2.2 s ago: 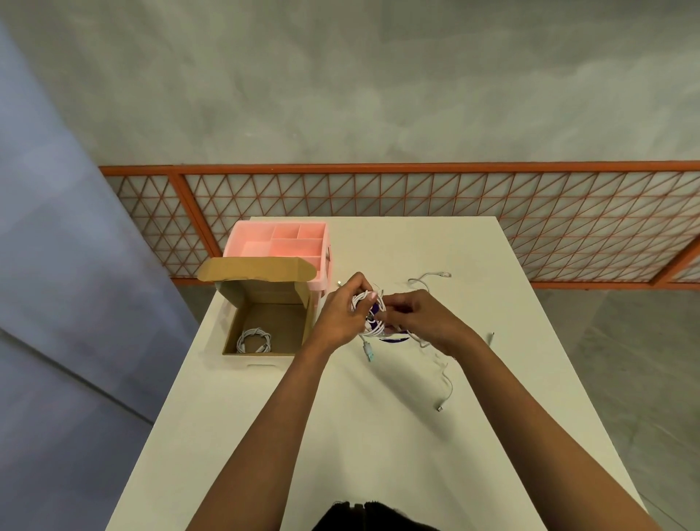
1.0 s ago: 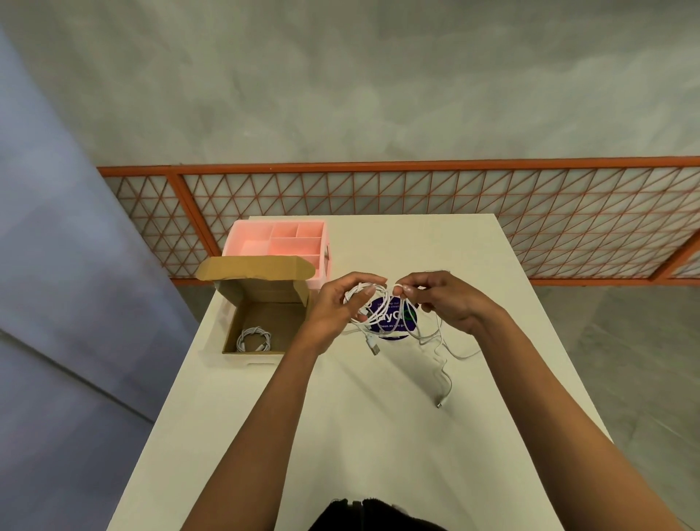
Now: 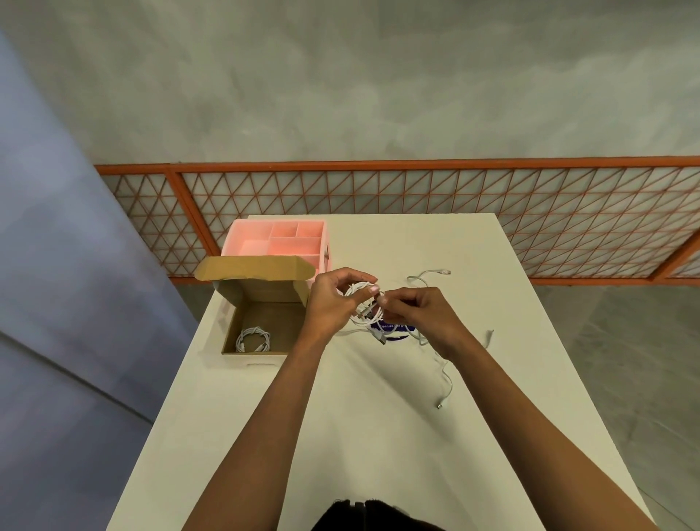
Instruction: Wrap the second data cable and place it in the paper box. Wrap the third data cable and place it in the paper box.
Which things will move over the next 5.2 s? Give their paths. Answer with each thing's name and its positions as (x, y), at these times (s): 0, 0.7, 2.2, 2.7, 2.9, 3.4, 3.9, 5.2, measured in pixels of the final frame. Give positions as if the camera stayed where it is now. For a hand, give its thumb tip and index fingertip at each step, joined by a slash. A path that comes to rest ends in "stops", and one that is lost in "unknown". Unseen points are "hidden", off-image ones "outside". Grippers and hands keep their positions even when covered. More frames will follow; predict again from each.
white data cable: (365, 305) (380, 304) (373, 318) (345, 335) (312, 338) (280, 329) (279, 338) (280, 340)
light grey data cable: (420, 280) (420, 280) (420, 280) (420, 280) (420, 280) (420, 280) (420, 280) (391, 262)
left hand: (379, 288)/(376, 279) (372, 292)/(373, 303) (364, 306)/(365, 313) (331, 330)/(336, 327) (299, 334)/(299, 333) (273, 325)/(269, 326) (275, 335)/(269, 337) (352, 325)/(356, 327)
right hand: (382, 299)/(375, 300) (391, 305)/(385, 308) (386, 308)/(382, 300) (361, 328)/(358, 328) (330, 334)/(330, 332) (302, 319)/(296, 323) (289, 342)/(291, 344) (375, 332)/(373, 323)

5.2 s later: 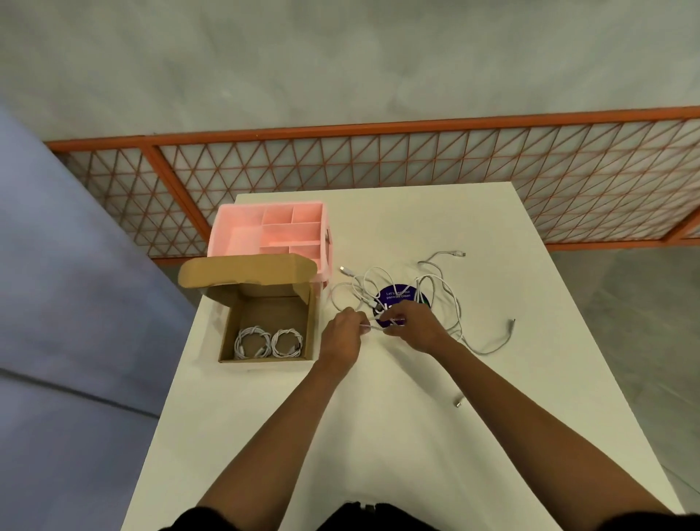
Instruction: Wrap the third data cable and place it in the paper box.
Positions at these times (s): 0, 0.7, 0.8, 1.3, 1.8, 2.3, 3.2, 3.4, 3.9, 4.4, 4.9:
light grey data cable: (427, 298) (409, 280) (413, 262) (398, 291) (385, 306) (399, 293) (397, 290) (395, 288) (367, 294) (386, 287) (394, 287)
left hand: (361, 324)/(365, 325) (347, 295)/(362, 314) (348, 292)/(360, 316) (337, 269)/(356, 250) (371, 299)/(390, 299) (373, 294)/(400, 311) (379, 286)/(399, 297) (371, 270)/(406, 264) (352, 249)/(357, 226) (384, 291)/(403, 286) (382, 280)/(387, 304)
right hand: (387, 332)/(384, 320) (412, 267)/(408, 284) (421, 244)/(414, 263) (407, 298)/(411, 312) (373, 311)/(397, 332) (397, 270)/(396, 289) (403, 259)/(404, 283) (409, 267)/(399, 281) (378, 320)/(377, 344) (396, 252)/(400, 259) (407, 250)/(392, 273)

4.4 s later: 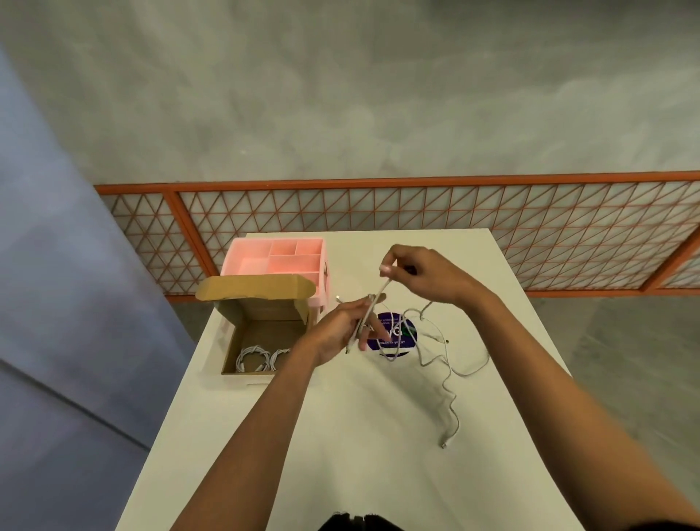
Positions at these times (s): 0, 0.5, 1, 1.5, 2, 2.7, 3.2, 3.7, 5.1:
light grey data cable: (375, 304) (380, 301) (380, 300) (368, 289) (351, 305) (372, 316) (378, 322) (380, 315) (380, 313)
left hand: (372, 302)/(388, 300) (368, 285)/(371, 300) (355, 280)/(354, 297) (347, 265)/(373, 264) (344, 263)/(351, 256) (381, 307)/(400, 312) (372, 299)/(366, 314) (370, 294)/(369, 308) (359, 290)/(361, 308)
right hand: (380, 266)/(384, 273) (388, 264)/(377, 284) (380, 287)/(385, 301) (391, 272)/(387, 292) (370, 323)/(377, 348) (368, 290)/(385, 293) (368, 283)/(373, 294) (374, 297)/(387, 300) (382, 293)/(388, 314)

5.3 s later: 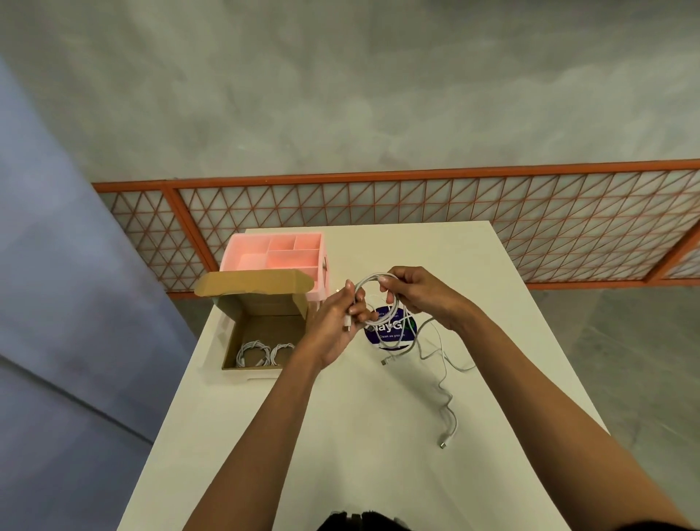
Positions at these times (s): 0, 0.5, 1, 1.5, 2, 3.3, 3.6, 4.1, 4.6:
light grey data cable: (377, 302) (381, 296) (373, 297) (377, 306) (382, 317) (370, 305) (370, 308) (371, 312) (367, 307)
left hand: (352, 282)/(363, 301) (364, 268)/(366, 294) (353, 267)/(352, 290) (360, 281)/(353, 304) (373, 289)/(360, 312) (357, 281)/(360, 300) (360, 284)/(365, 301) (353, 296)/(361, 310) (351, 280)/(356, 303)
right hand: (379, 276)/(385, 294) (384, 270)/(388, 289) (394, 292)/(387, 291) (434, 277)/(422, 284) (432, 252)/(417, 256) (381, 315)/(393, 299) (382, 300)/(372, 303) (416, 233)/(407, 240) (376, 306)/(390, 304)

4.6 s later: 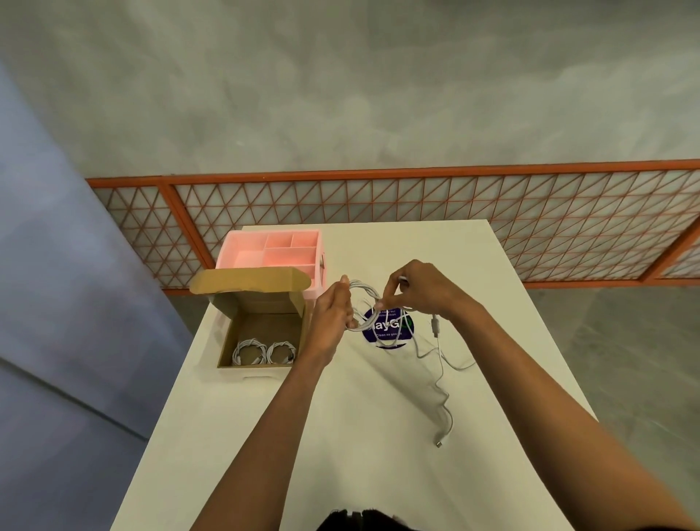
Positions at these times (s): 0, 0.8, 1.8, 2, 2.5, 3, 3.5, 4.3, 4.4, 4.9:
light grey data cable: (364, 305) (375, 313) (354, 306) (361, 309) (368, 314) (366, 318) (362, 311) (350, 309) (349, 310) (343, 315)
left hand: (348, 278)/(353, 301) (359, 294)/(362, 313) (355, 285)/(359, 287) (364, 288)/(368, 292) (371, 298)/(377, 301) (369, 299)/(370, 305) (366, 291)/(366, 298) (348, 292)/(347, 296) (349, 295)/(347, 297) (341, 297)/(340, 302)
right hand: (373, 305)/(388, 303) (381, 284)/(384, 289) (426, 277)/(410, 272) (411, 281)/(400, 281) (398, 286)/(389, 279) (375, 311)/(374, 312) (363, 324)/(359, 313) (380, 290)/(364, 281) (381, 292)/(363, 283) (408, 247)/(393, 227)

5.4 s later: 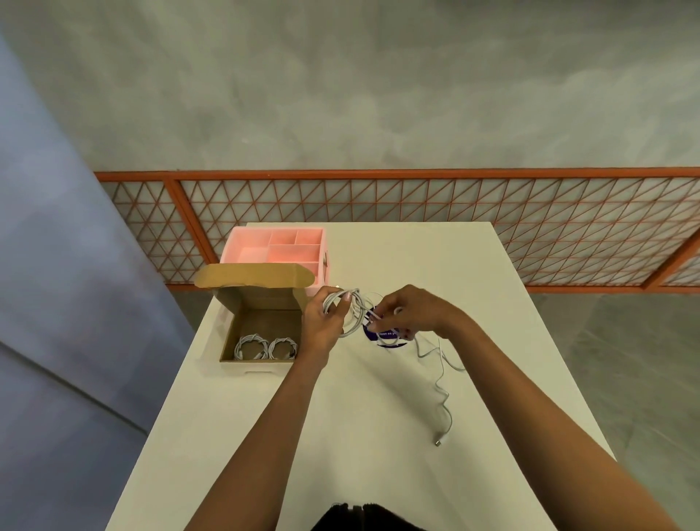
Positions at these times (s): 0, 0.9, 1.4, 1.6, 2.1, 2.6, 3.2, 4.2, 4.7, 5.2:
light grey data cable: (345, 310) (346, 306) (367, 308) (364, 309) (343, 298) (353, 298) (361, 304) (350, 301) (349, 305) (337, 300)
left hand: (349, 293)/(348, 295) (355, 288)/(351, 292) (361, 290)/(368, 289) (374, 292)/(374, 286) (345, 274)/(343, 270) (361, 279)/(360, 275) (369, 288)/(369, 284) (356, 281)/(352, 280) (357, 288)/(352, 287) (339, 282)/(331, 284)
right hand: (371, 328)/(375, 325) (381, 292)/(376, 301) (391, 282)/(386, 291) (390, 283)/(385, 289) (407, 284)/(407, 320) (397, 308)/(399, 312) (381, 289)/(383, 291) (375, 334)/(369, 324) (370, 292)/(365, 304) (386, 285)/(379, 295)

